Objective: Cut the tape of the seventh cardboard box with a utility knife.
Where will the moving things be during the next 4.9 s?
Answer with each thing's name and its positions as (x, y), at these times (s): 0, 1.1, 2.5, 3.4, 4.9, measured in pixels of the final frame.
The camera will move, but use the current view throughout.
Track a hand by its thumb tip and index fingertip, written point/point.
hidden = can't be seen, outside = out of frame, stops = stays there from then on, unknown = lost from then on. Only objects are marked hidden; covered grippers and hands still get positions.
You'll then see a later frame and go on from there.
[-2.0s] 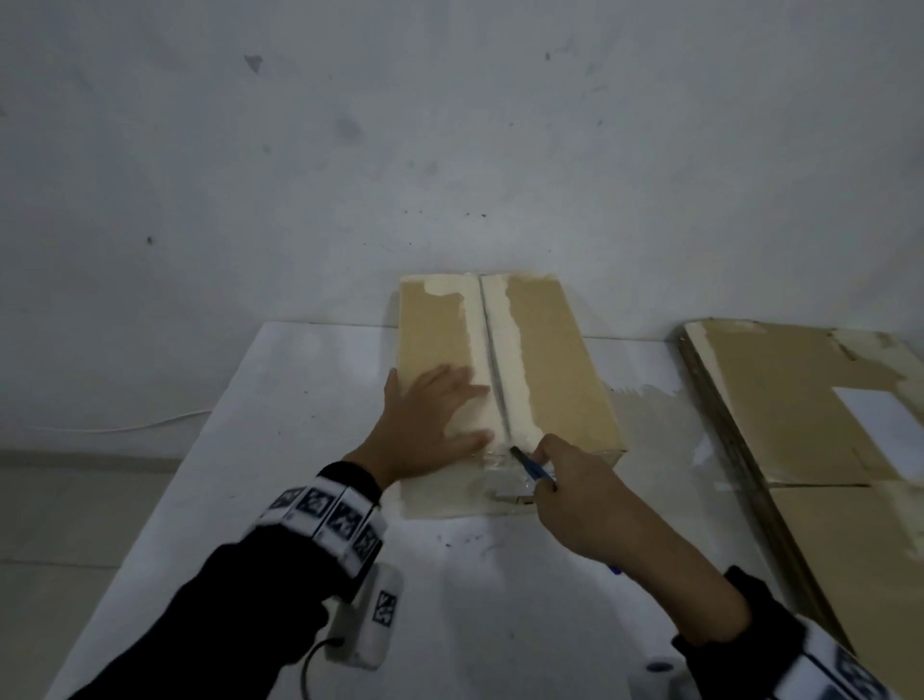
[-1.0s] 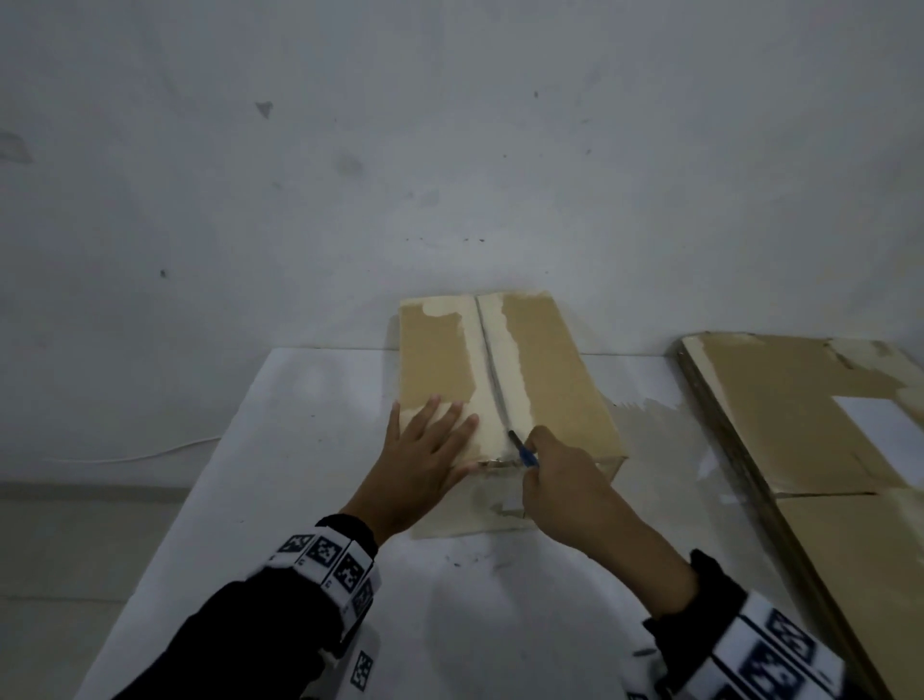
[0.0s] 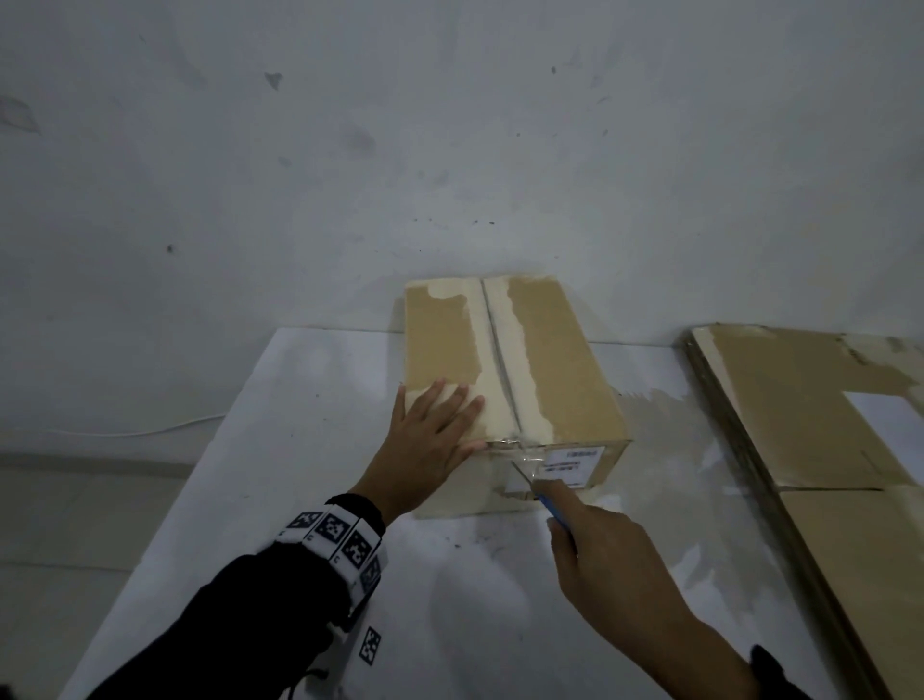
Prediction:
cardboard box with white label and torn tape marks: (508, 390) (508, 390) (516, 389) (545, 436) (568, 401)
blue utility knife: (549, 505) (574, 464) (547, 534) (622, 444) (638, 389)
left hand: (477, 437)/(471, 412) (483, 442)/(495, 409) (529, 411)/(526, 421) (503, 469)/(487, 470) (564, 491)/(535, 414)
right hand: (548, 521)/(524, 478) (583, 490)/(562, 445) (537, 479)/(534, 495) (614, 451)/(633, 488) (633, 408)/(632, 425)

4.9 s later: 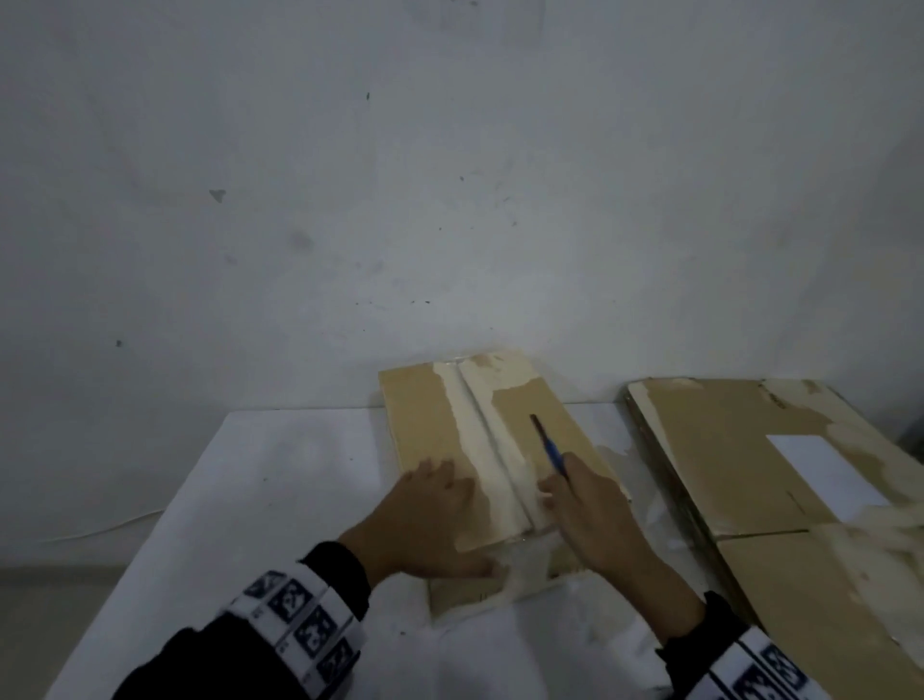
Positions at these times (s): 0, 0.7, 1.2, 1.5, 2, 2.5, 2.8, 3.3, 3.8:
blue utility knife: (553, 453) (567, 580) (542, 568) (536, 557) (551, 548) (585, 503) (567, 468) (561, 486) (594, 542)
left hand: (491, 562)/(469, 484) (486, 544)/(459, 506) (481, 532)/(455, 507) (481, 534)/(460, 507) (479, 525)/(460, 496) (505, 562)/(518, 515) (540, 523)/(499, 518) (548, 490)/(502, 482) (504, 493)/(483, 469)
right hand: (551, 472)/(551, 489) (561, 591)/(553, 576) (551, 590)/(537, 545) (545, 568)/(537, 525) (567, 567)/(559, 525) (583, 522)/(592, 542) (551, 520)/(574, 488) (548, 532)/(563, 485) (590, 561)/(593, 596)

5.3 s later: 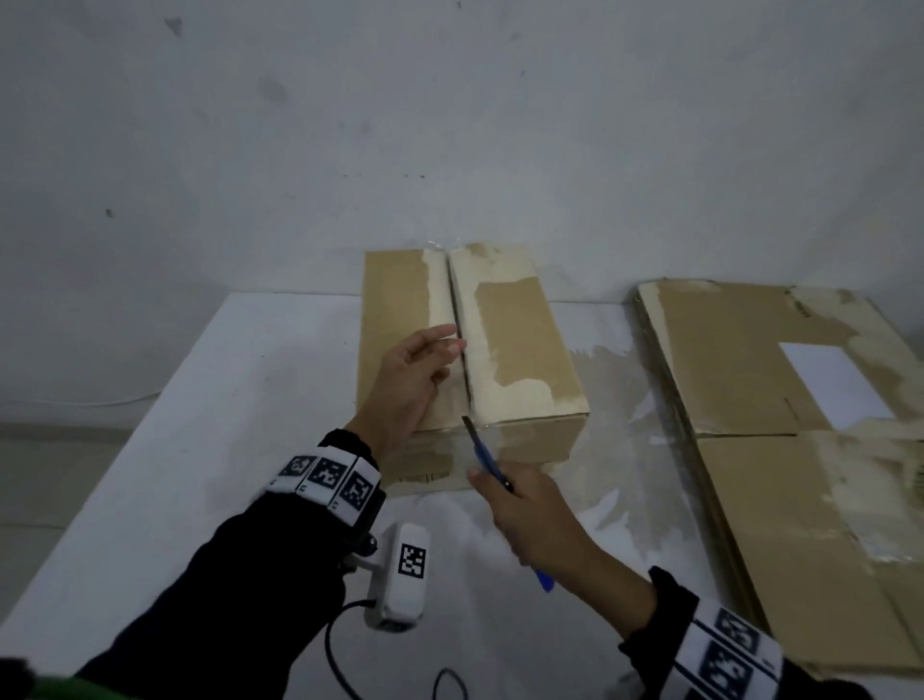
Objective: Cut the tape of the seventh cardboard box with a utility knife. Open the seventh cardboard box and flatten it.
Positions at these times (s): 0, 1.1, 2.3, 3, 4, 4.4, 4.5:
cardboard box with white label and torn tape marks: (468, 367) (429, 369) (411, 365) (417, 345) (229, 373) (188, 383) (210, 376)
blue utility knife: (494, 473) (518, 419) stops
left hand: (453, 349)/(457, 327) (475, 354)/(432, 325) (348, 364)/(299, 335) (291, 378)/(318, 385) (120, 364)/(120, 382) (136, 406)/(188, 348) (180, 391)/(177, 293)
right hand: (471, 465)/(496, 503) (566, 389)/(578, 388) (588, 397)/(575, 385) (523, 316)/(566, 273) (174, 336)/(246, 284) (105, 329)/(155, 243) (113, 334)/(195, 263)

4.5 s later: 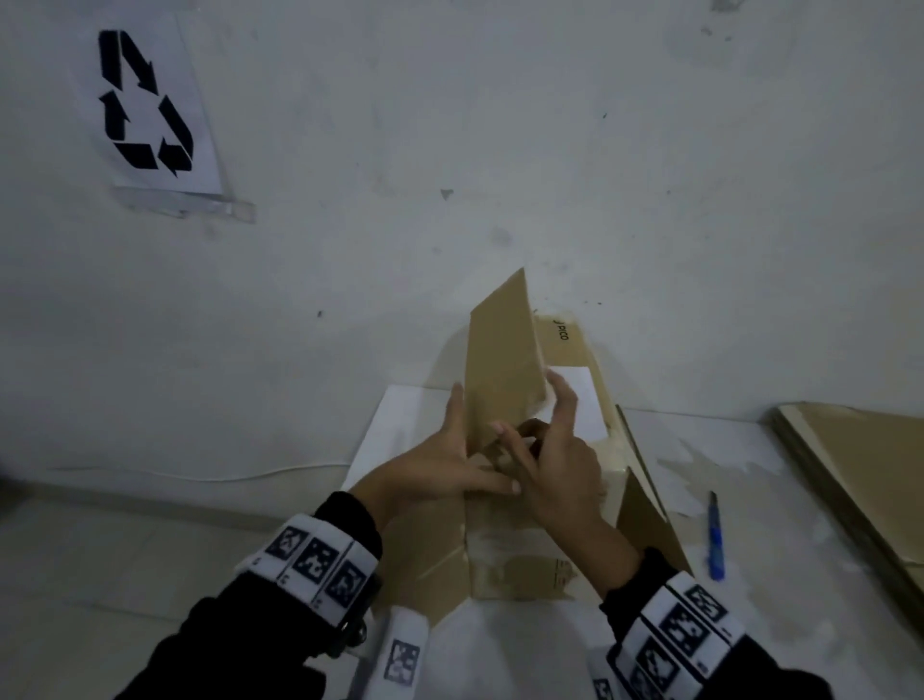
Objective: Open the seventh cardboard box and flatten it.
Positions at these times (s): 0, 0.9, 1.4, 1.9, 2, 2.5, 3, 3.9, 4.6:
cardboard box with white label and torn tape marks: (527, 465) (537, 462) (535, 461) (532, 455) (536, 454) (544, 462) (556, 453) (545, 452) (550, 529)
left hand: (526, 476)/(480, 391) (542, 398)/(477, 328) (581, 436)/(559, 393) (557, 424)/(540, 382) (555, 415)/(538, 376) (550, 404)/(536, 372) (548, 395)/(539, 369) (493, 389)/(485, 359) (454, 475)/(424, 459)
right hand: (497, 424)/(540, 371) (636, 380)/(611, 359) (637, 410)/(616, 412) (636, 411)/(627, 423) (701, 430)/(696, 455) (601, 481)/(589, 429) (596, 412)/(584, 378) (600, 406)/(608, 384) (636, 509)/(714, 500)

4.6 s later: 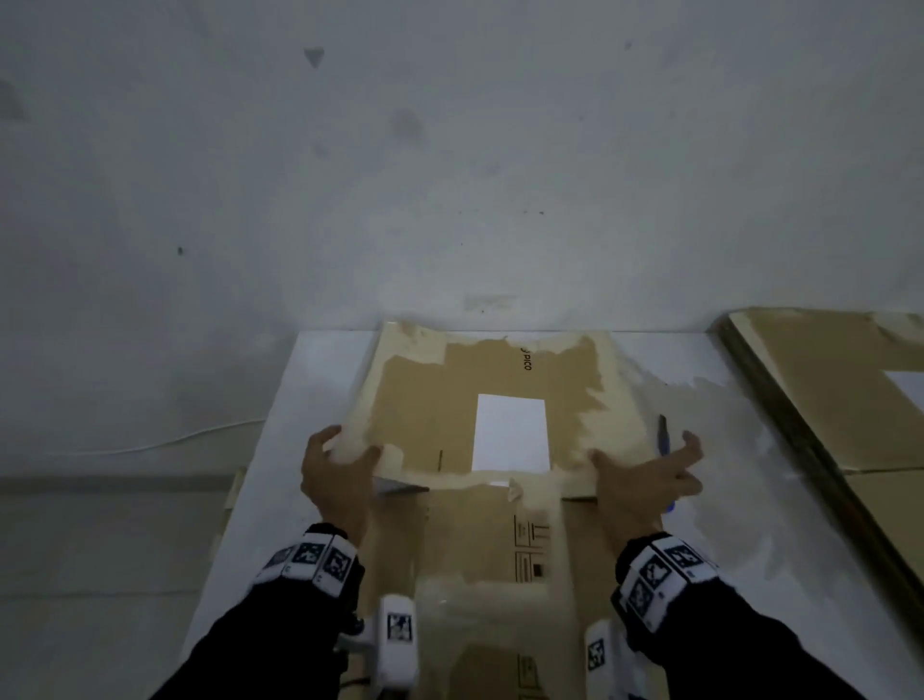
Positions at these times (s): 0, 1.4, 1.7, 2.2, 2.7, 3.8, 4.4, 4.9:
cardboard box with white label and torn tape marks: (494, 491) (497, 469) (496, 475) (502, 496) (504, 513) (528, 528) (749, 514) outside
left hand: (379, 444)/(340, 429) (453, 411)/(437, 384) (455, 426)/(440, 398) (463, 471)/(446, 436) (446, 579)/(428, 528) (374, 546)/(359, 573) (547, 563)/(560, 602) (866, 485)/(863, 479)
right hand: (586, 455)/(668, 437) (540, 394)/(555, 374) (516, 418)/(535, 394) (466, 499)/(473, 473) (530, 561)/(541, 510) (678, 567)/(689, 580) outside outside

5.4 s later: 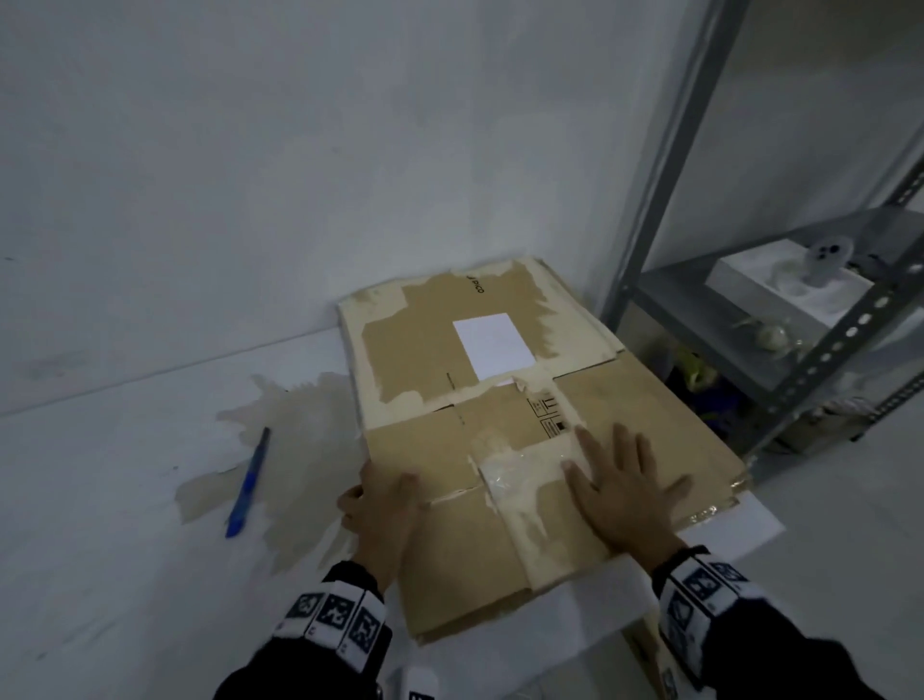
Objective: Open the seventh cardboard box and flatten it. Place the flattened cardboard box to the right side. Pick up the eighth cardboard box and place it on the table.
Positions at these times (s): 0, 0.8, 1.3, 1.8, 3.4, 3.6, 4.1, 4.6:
cardboard box with white label and torn tape marks: (520, 426) (521, 423) (351, 471) outside stops
left hand: (410, 472)/(373, 461) (483, 508)/(424, 460) unknown
right hand: (570, 462)/(581, 429) (536, 439)/(556, 412) unknown

